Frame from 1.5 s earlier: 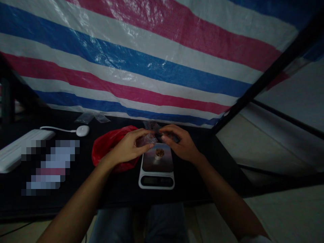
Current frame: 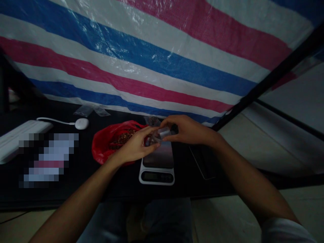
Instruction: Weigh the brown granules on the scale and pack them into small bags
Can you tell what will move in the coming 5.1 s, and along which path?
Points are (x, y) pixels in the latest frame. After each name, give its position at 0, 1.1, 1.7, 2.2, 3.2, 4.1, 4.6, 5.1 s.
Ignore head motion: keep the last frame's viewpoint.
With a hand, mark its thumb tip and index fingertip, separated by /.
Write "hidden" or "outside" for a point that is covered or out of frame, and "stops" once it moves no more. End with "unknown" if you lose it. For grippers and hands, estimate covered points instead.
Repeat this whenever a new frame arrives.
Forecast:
small clear measuring cup: (165, 132) (157, 154) stops
red plastic bag of granules: (115, 142) (115, 142) (121, 146) (120, 147) (121, 145) (122, 141) stops
small clear zip bag: (152, 138) (154, 123) (155, 125) (158, 127) (158, 127) hidden hidden hidden
left hand: (159, 144)/(162, 130) (144, 121)/(147, 118) (128, 131)/(131, 127) (126, 148)/(133, 139) (117, 129)/(119, 132) (123, 115)/(124, 110) (134, 139)/(137, 138) (133, 139)/(137, 140)
right hand: (164, 139)/(159, 130) (160, 117)/(162, 118) (160, 120)/(157, 117) (133, 145)/(132, 141) (131, 138)/(130, 136) (135, 133)/(134, 136) (159, 139)/(157, 144) (162, 149)/(159, 153)

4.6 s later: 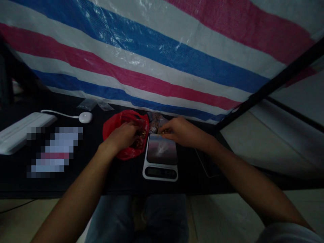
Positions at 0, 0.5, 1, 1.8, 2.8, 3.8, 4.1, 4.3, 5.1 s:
left hand: (138, 135)/(141, 133) (137, 134)/(141, 135) (141, 134)/(145, 132) (143, 135)/(146, 136) (141, 135)/(147, 137) (133, 136)/(136, 133) (132, 135)/(136, 132) (133, 136)/(137, 133) (143, 152)/(140, 151)
right hand: (164, 135)/(162, 140) (166, 146)/(163, 149) (160, 145)/(157, 142) (165, 146)/(163, 149) (160, 141)/(156, 142) (143, 131)/(139, 134) (143, 131)/(140, 133) (143, 131)/(140, 134) (165, 140)/(161, 140)

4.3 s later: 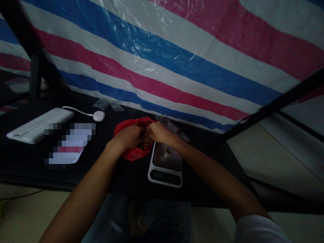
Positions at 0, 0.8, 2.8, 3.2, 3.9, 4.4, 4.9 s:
red plastic bag of granules: (134, 138) (136, 132) (133, 141) (139, 140) (140, 140) (134, 146) (135, 143)
left hand: (141, 138)/(144, 135) (150, 154)/(146, 152) (138, 153)/(140, 149) (131, 157)/(135, 153) (129, 156)/(133, 148) (132, 144)/(134, 139) (140, 139)/(142, 140)
right hand: (151, 134)/(148, 136) (173, 145)/(168, 144) (150, 143)/(146, 145) (170, 151)/(169, 149) (165, 142)/(160, 146) (140, 141)/(137, 138) (147, 137)/(143, 139)

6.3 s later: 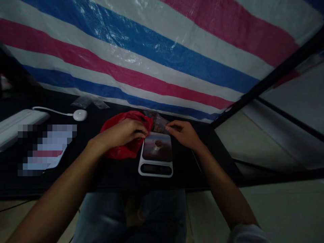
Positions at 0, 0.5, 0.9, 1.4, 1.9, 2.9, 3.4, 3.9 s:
left hand: (146, 136)/(149, 137) (161, 143)/(164, 149) (161, 143)/(166, 144) (149, 135)/(151, 136) (152, 151)/(148, 151) (161, 139)/(161, 141) (132, 153)/(136, 148) (130, 146)/(134, 146)
right hand: (165, 129)/(163, 129) (167, 128)/(165, 130) (168, 140)/(166, 141) (169, 139)/(167, 139) (164, 139)/(161, 139) stops

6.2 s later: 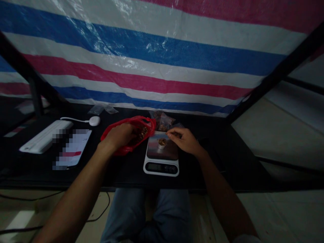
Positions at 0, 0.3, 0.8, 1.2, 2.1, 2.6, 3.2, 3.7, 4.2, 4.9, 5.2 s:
small clear measuring cup: (161, 144) (161, 144) (161, 144) (161, 144) (161, 144) (161, 144) (161, 144) (161, 144) (161, 144) (161, 144) (167, 135)
small clear zip bag: hidden hidden hidden hidden hidden hidden hidden hidden (164, 114) (150, 127) (154, 135)
left hand: (135, 134)/(138, 135) (135, 138)/(139, 138) (140, 135)/(145, 137) (163, 138)/(166, 140) (163, 144)/(167, 139) (163, 145)/(166, 138) (159, 134)/(162, 131) (170, 120)/(164, 117) (165, 113)/(165, 107) (154, 134)/(158, 120) (159, 145)/(161, 125)
right hand: (168, 134)/(165, 136) (168, 135)/(165, 136) (168, 135)/(165, 136) (168, 136)/(165, 136) (165, 140)/(163, 139) (167, 137)/(165, 139) (165, 140)/(163, 140) (167, 134)/(166, 138) (169, 136)/(167, 136) (162, 148)/(161, 140) (168, 140)/(165, 131)

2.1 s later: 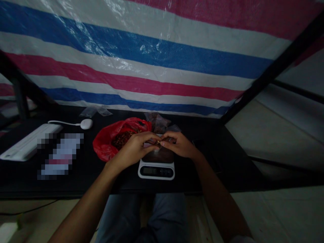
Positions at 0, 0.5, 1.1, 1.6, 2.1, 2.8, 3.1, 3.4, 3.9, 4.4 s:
small clear measuring cup: (157, 146) (157, 146) (157, 146) (157, 146) (157, 146) (156, 147) (162, 137) (162, 138) (160, 138) (157, 138)
small clear zip bag: hidden hidden hidden hidden (159, 116) (145, 130) (150, 138) (152, 141) stops
left hand: (158, 147)/(162, 142) (159, 148)/(162, 141) (154, 137)/(157, 134) (165, 122)/(159, 119) (161, 115)/(161, 109) (149, 137)/(153, 123) (154, 148)/(156, 127) (159, 149)/(159, 126) (160, 148)/(161, 126) (156, 147)/(160, 126)
right hand: (160, 142)/(158, 142) (162, 140)/(160, 141) (160, 143)/(159, 143) (163, 136)/(162, 141) (164, 138)/(162, 138) (158, 151)/(157, 142) (163, 143)/(160, 134) (162, 143)/(158, 133) (161, 142)/(158, 131) (158, 144)/(156, 132)

